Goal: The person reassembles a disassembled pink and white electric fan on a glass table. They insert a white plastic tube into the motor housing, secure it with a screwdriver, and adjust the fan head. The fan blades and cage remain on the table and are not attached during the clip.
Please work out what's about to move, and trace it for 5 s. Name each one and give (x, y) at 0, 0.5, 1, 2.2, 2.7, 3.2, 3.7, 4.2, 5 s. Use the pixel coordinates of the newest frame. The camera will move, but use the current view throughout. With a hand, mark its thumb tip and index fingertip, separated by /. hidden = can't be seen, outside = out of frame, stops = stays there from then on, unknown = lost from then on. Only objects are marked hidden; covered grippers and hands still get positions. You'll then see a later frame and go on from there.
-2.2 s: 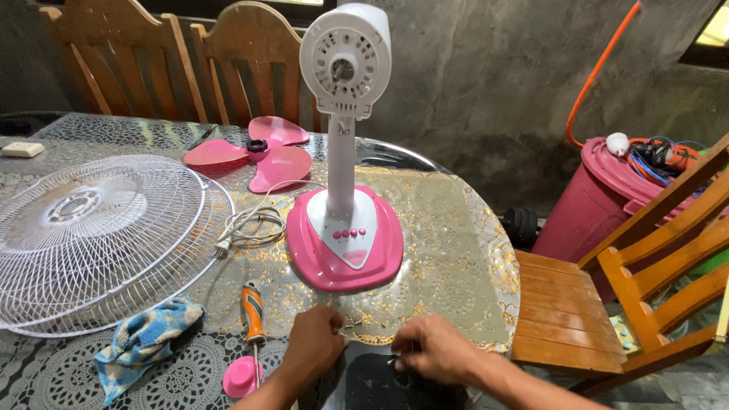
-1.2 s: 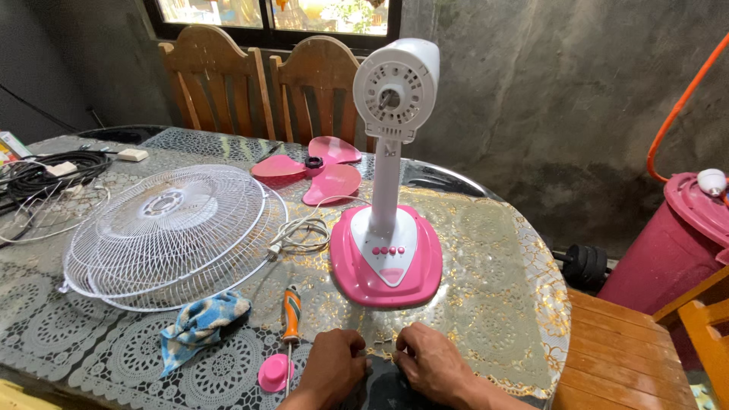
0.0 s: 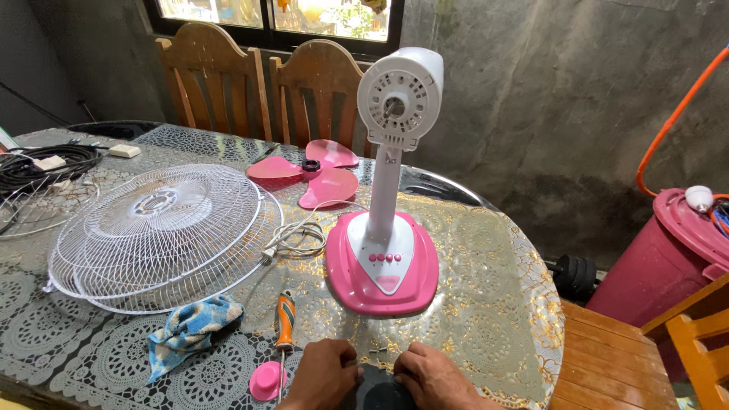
orange-handled screwdriver: (285, 335) (285, 335) (285, 335) (285, 335) (293, 321) (318, 247) (409, 253) (444, 267) (466, 256)
left hand: (359, 371)/(352, 362) (358, 367)/(351, 358) (359, 338)/(356, 333) (291, 288)/(292, 300) (267, 279)/(271, 293) (297, 260)/(295, 262) (376, 200)/(376, 215) (387, 233)/(389, 245) (358, 221)/(357, 234)
right hand: (399, 379)/(399, 374) (399, 369)/(401, 364) (379, 335)/(381, 324) (317, 303)/(323, 303) (279, 314)/(303, 289) (308, 249)/(313, 228) (381, 205)/(380, 211) (396, 238)/(394, 239) (419, 223)/(422, 232)

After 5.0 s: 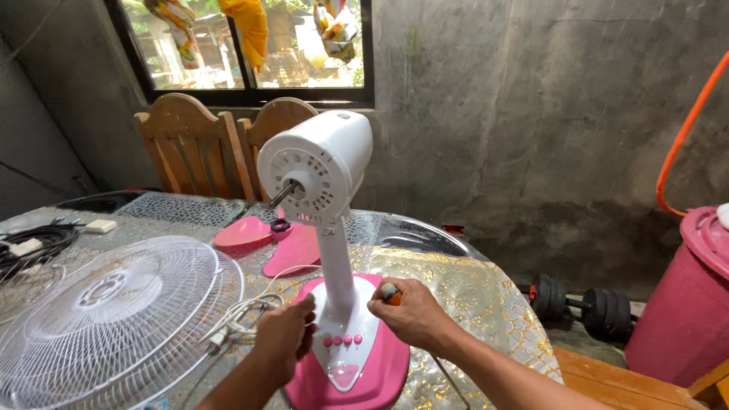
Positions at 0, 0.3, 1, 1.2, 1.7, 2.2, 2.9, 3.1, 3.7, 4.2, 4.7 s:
orange-handled screwdriver: (426, 346) (420, 337) (332, 294) (329, 301) (339, 335) (334, 349) (338, 397) outside outside outside outside
left hand: (312, 298)/(310, 315) (300, 286)/(299, 292) (278, 267)/(280, 274) (266, 257)/(269, 262) (226, 255)/(232, 257) (271, 318)/(278, 319) (318, 392)/(328, 398) outside outside (284, 408)/(272, 377) (257, 315)/(250, 294)
right hand: (370, 305)/(376, 314) (369, 299)/(376, 307) (326, 303)/(332, 305) (323, 310)/(328, 314) (329, 346)/(338, 347) (322, 356)/(331, 353) outside/(336, 392) outside outside (340, 393)/(345, 372) (290, 331)/(296, 316)

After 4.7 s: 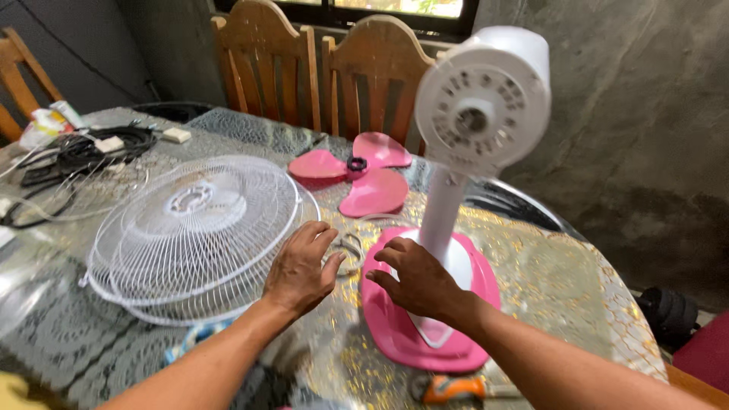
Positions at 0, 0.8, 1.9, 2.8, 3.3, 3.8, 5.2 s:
pink three-blade fan propeller: (357, 171) (357, 171) (359, 165) (337, 136) (252, 178) (216, 186) (335, 187)
left hand: (341, 257)/(335, 234) (348, 187)/(346, 169) (364, 174)/(361, 159) (343, 144)/(341, 126) (301, 164)/(300, 147) (261, 189)/(254, 171) (303, 189)/(298, 160)
right hand: (371, 278)/(377, 264) (360, 200)/(370, 193) (388, 189)/(410, 182) (387, 173)/(389, 177) (306, 209)/(306, 214) (273, 208)/(273, 214) (359, 240)/(356, 246)

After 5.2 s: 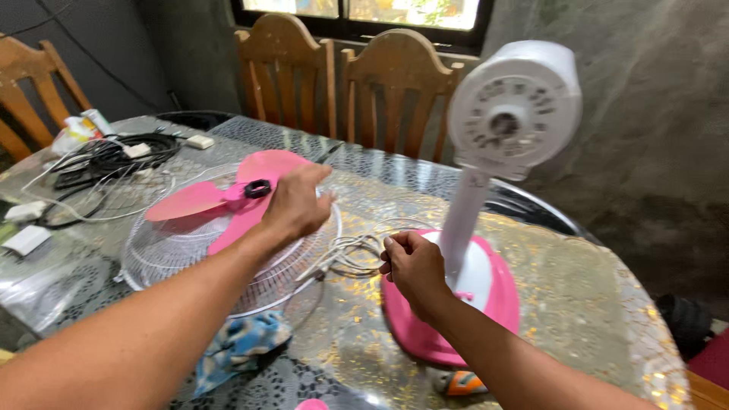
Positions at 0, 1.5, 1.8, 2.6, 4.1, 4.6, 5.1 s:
small white plastic tube: hidden hidden hidden outside outside (519, 340) (550, 273)
left hand: (336, 192)/(330, 166) (567, 34)/(546, 37) (546, 31)/(517, 45) outside outside (503, 352)/(500, 337) (527, 280)/(531, 266)
right hand: (387, 241)/(383, 247) (590, 118)/(590, 63) (589, 130)/(597, 78) (517, 313)/(507, 282) outside (529, 357)/(523, 341) (555, 286)/(555, 269)

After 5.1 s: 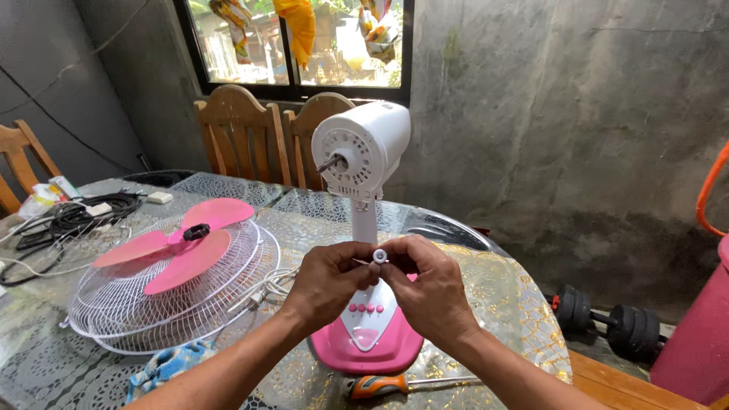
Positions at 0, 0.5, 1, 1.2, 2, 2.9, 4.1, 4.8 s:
small white plastic tube: (379, 256) (375, 242) (362, 219) (359, 231) (356, 235) (351, 240) (353, 242) (335, 263)
left hand: (376, 267)/(383, 256) (368, 246)/(373, 237) (364, 231)/(370, 221) (359, 239)/(366, 230) (354, 245)/(361, 192) (350, 250)/(357, 242) (351, 257)/(360, 242) (330, 271)/(334, 273)
right hand: (379, 264)/(381, 252) (378, 247)/(380, 237) (362, 237)/(362, 236) (357, 248)/(362, 244) (362, 248)/(363, 235) (366, 257)/(361, 249) (362, 249)/(361, 252) (340, 268)/(339, 265)

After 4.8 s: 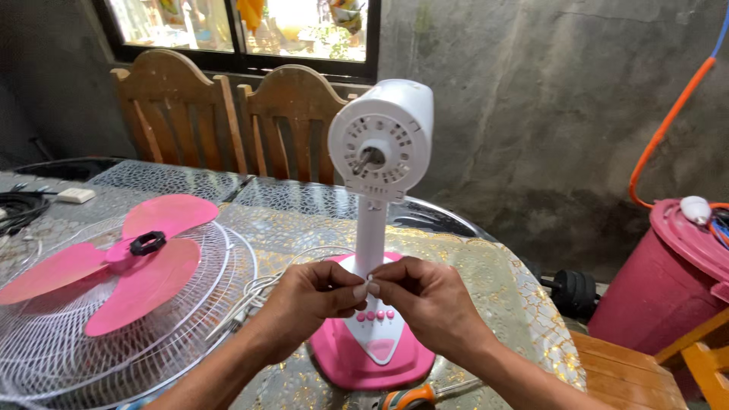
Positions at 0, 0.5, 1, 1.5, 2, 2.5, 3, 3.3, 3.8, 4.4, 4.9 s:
small white plastic tube: (369, 281) (357, 324) (337, 360) (319, 372) (324, 377) (339, 325) (362, 263) (377, 258) (396, 237) (440, 182) (448, 97)
left hand: (358, 290)/(362, 291) (350, 321)/(355, 324) (335, 368)/(340, 359) (318, 385)/(326, 367) (320, 392)/(325, 374) (335, 343)/(341, 320) (360, 268)/(366, 258) (375, 261)/(380, 260) (402, 251)/(393, 253) (443, 173)/(429, 192) (433, 104)/(397, 101)
right hand: (375, 287)/(371, 282) (362, 330)/(361, 323) (365, 375)/(364, 372) (349, 398)/(345, 388) (346, 374)/(345, 371) (357, 304)/(349, 301) (369, 256)/(360, 252) (385, 247)/(374, 240) (406, 222)/(395, 231) (454, 175)/(432, 184) (464, 84)/(448, 79)

